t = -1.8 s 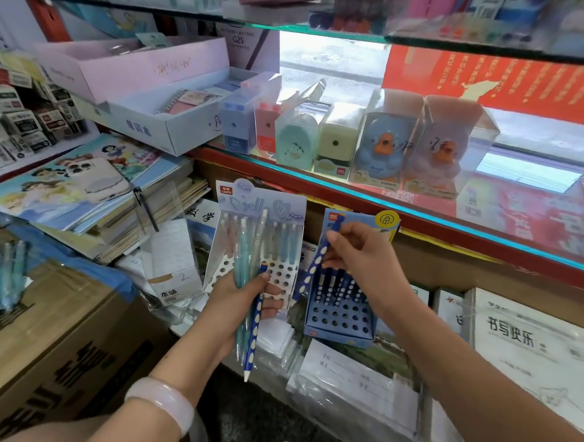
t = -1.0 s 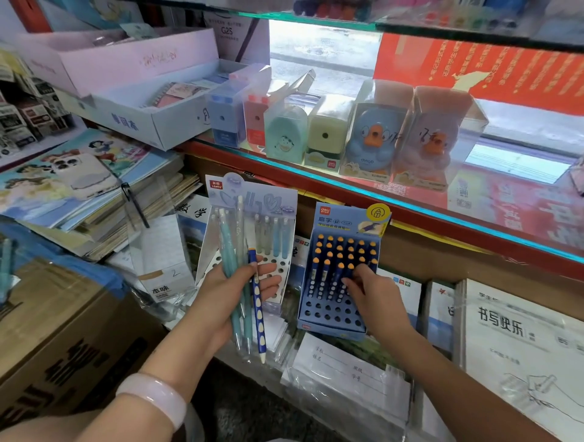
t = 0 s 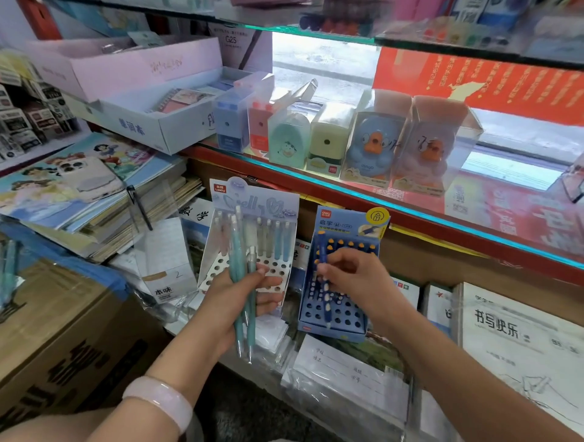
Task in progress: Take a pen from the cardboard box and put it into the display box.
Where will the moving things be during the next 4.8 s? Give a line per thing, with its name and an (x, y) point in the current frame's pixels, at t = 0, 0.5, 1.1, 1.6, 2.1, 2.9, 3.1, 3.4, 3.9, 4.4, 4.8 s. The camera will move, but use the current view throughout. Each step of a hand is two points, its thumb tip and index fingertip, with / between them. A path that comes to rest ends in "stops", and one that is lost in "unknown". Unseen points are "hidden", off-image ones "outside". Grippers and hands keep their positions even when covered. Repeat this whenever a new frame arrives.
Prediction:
blue pencil with white dots: (324, 278) (367, 277) (364, 283) hidden hidden hidden hidden hidden hidden hidden hidden
teal gel pen: (251, 301) (255, 306) (254, 287) (244, 281) (248, 226) (251, 227) (248, 233) hidden hidden hidden hidden
translucent grey gel pen: (241, 246) (258, 251) (252, 245) (226, 249) (186, 232) (197, 233) (200, 236) (208, 236) (249, 228) (257, 234) (255, 240)
teal gel pen: (237, 273) (246, 274) (237, 275) (210, 278) (174, 251) (184, 254) (185, 257) (192, 254) (207, 262) (193, 263) (204, 253)
teal gel pen: hidden hidden hidden (203, 301) (166, 277) (175, 277) (177, 281) (182, 283) (195, 292) (186, 290) (190, 290)
left hand: (267, 266)/(271, 266) (270, 274)/(270, 273) (267, 273)/(269, 271) (236, 271)/(244, 274) (195, 248)/(196, 258) (204, 251)/(206, 260) (205, 252)/(208, 262) (210, 254)/(217, 259) (226, 263)/(229, 270) (197, 261)/(205, 265) (203, 265)/(214, 259)
right hand: (316, 264)/(317, 271) (366, 276)/(371, 277) (350, 275)/(353, 288) (257, 245)/(252, 257) (246, 204)/(251, 200) (250, 208)/(249, 205) (249, 219)/(241, 206) (228, 212)/(222, 225) (259, 198)/(260, 195) (261, 218)/(269, 217) (260, 228)/(264, 231)

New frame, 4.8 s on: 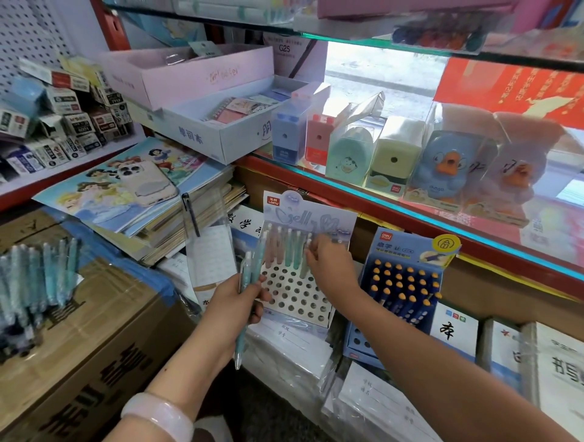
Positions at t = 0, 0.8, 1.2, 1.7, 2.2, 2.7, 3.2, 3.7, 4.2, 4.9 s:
teal gel pen: (256, 269) (297, 254) (297, 247) (288, 255) (287, 254) (286, 252) (286, 252) (286, 252) hidden hidden
teal gel pen: (243, 308) (240, 307) (233, 308) (233, 307) (253, 300) (299, 242) (298, 249) (296, 253) hidden hidden
left hand: (256, 282)/(268, 277) (256, 276)/(265, 274) (246, 280)/(251, 279) (245, 278)/(251, 278) (249, 278)/(260, 277) (229, 276)/(221, 253) (220, 282)/(212, 260) (220, 284)/(214, 262) (189, 262)/(183, 240) outside
right hand: (310, 245)/(313, 248) (321, 211)/(318, 215) (296, 222)/(299, 221) (295, 233)/(295, 238) (258, 252)/(254, 251) (304, 214)/(304, 208) (300, 225)/(302, 219) (298, 234)/(299, 236) (255, 214)/(256, 201) outside

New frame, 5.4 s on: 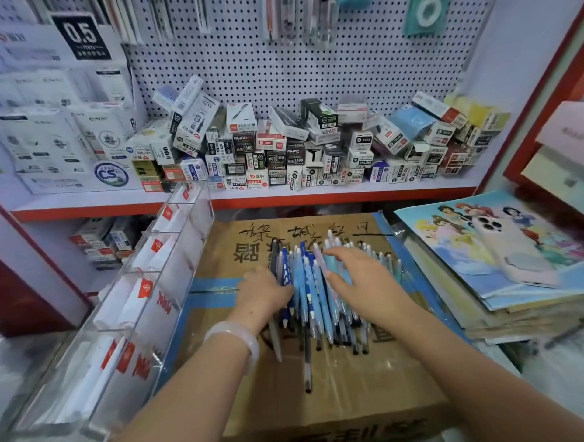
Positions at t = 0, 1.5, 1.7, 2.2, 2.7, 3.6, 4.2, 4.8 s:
black gel pen: hidden (425, 277) (513, 296) outside outside outside stops
black gel pen: hidden (414, 292) (509, 315) outside (570, 306) outside outside outside
black gel pen: hidden hidden (493, 332) outside (566, 318) outside outside outside
blue pencil with white dots: hidden (374, 330) (445, 361) (578, 350) (552, 355) outside (582, 368) (580, 370)
blue pencil with white dots: hidden (332, 378) (405, 410) (560, 379) (539, 378) outside (572, 392) (568, 392)
translucent grey gel pen: (274, 333) outside outside outside outside outside outside outside
left hand: (294, 286)/(269, 281) (406, 340)/(416, 368) (485, 371)/(508, 396) outside (575, 353)/(578, 372) outside outside outside
right hand: (322, 266)/(319, 241) (459, 235)/(439, 251) (581, 248)/(569, 272) outside outside outside outside outside

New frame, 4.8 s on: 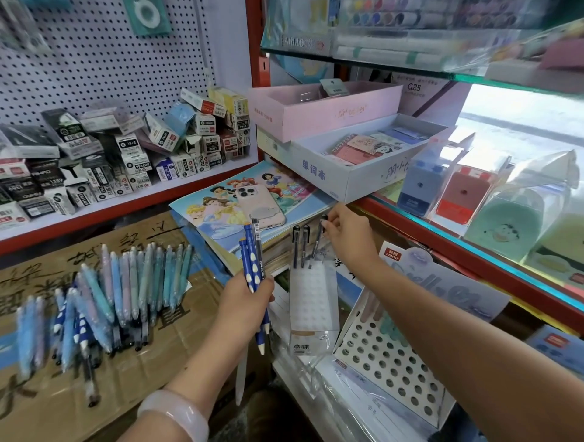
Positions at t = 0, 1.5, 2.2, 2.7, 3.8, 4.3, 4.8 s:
black gel pen: (318, 237) (312, 248) stops
black gel pen: (258, 253) (332, 223) (326, 241) (322, 248) stops
translucent pink gel pen: hidden (265, 255) (268, 251) (281, 268) (391, 297) (387, 300) (385, 300)
blue pencil with white dots: (257, 278) (260, 276) (260, 274) (272, 282) (295, 297) stops
blue pencil with white dots: (253, 296) (263, 292) (263, 292) (269, 301) (293, 309) stops
translucent grey gel pen: (242, 365) (249, 362) (242, 363) (251, 367) (274, 392) stops
left hand: (269, 272)/(270, 283) (272, 264)/(280, 286) (273, 265)/(277, 275) (286, 271)/(299, 280) (309, 282)/(316, 305) (310, 279)/(315, 300) (311, 280)/(314, 301)
right hand: (325, 218)/(329, 220) (352, 194)/(350, 194) (331, 220)/(333, 222) (318, 218)/(319, 222) (398, 272)/(398, 271) (391, 278)/(390, 273) (393, 279)/(393, 272)

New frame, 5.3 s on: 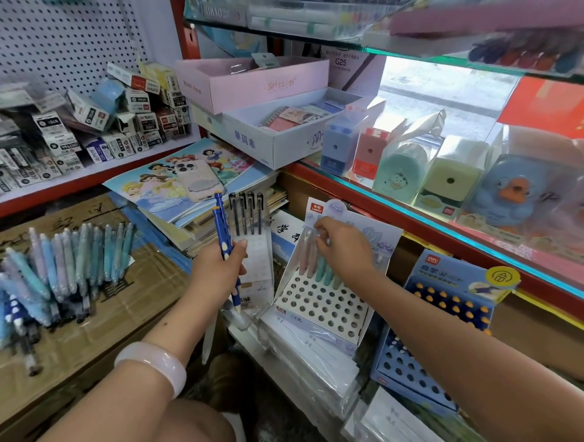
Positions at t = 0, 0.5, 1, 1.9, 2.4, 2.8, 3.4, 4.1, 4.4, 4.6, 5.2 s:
blue pencil with white dots: (227, 249) (232, 250) (255, 256) (463, 321) (489, 351) (491, 352) (487, 354) hidden hidden hidden hidden
blue pencil with white dots: (226, 260) (231, 262) (250, 278) (357, 322) (360, 333) (364, 327) (363, 335) (381, 338) (425, 325) (426, 335) (404, 342)
translucent grey gel pen: (211, 328) (214, 331) (218, 341) (296, 397) (299, 392) (302, 389) (307, 383) (319, 400) (314, 362) (328, 357) (343, 349)
left hand: (241, 235)/(247, 255) (246, 237)/(250, 255) (272, 252)/(275, 273) (382, 296)/(373, 320) (388, 309)/(388, 325) (375, 310)/(385, 316) (385, 322)/(374, 336) (389, 319)/(401, 336) (336, 310)/(351, 291) (348, 303)/(357, 286) (344, 295)/(347, 293)
right hand: (316, 231)/(314, 221) (313, 239)/(306, 229) (253, 219)/(248, 224) (474, 292)/(472, 290) (497, 335)/(500, 331) (498, 339)/(498, 332) (488, 331)/(491, 331) (393, 301)/(395, 309) (438, 306)/(439, 315) (428, 323)/(433, 328) (406, 331)/(411, 326)

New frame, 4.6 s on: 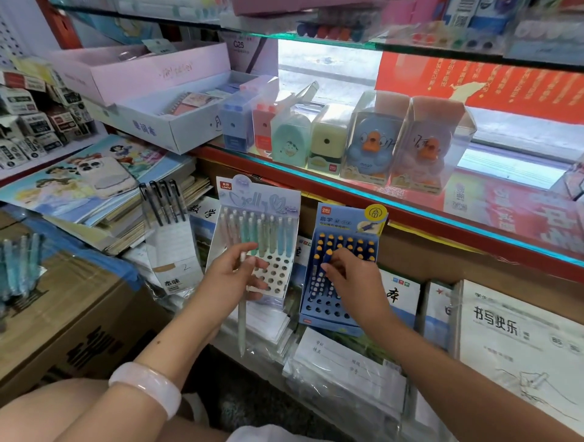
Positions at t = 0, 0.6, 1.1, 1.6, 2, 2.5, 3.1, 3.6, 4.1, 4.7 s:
blue pencil with white dots: (325, 271) (313, 282) hidden hidden hidden hidden hidden hidden hidden hidden
translucent grey gel pen: (243, 305) (253, 295) (242, 292) (268, 232) (268, 235) (268, 239) hidden hidden hidden hidden
left hand: (253, 256)/(261, 242) (246, 250)/(250, 248) (244, 249)/(249, 249) (206, 235)/(213, 219) (200, 237)/(201, 218) (200, 240)/(200, 219) (15, 290)/(5, 269) outside outside outside
right hand: (325, 260)/(330, 264) (313, 272)/(319, 268) (231, 273)/(226, 276) (271, 219)/(272, 223) (273, 225)/(274, 231) (271, 242)/(279, 255) (97, 256)/(102, 232) outside outside outside

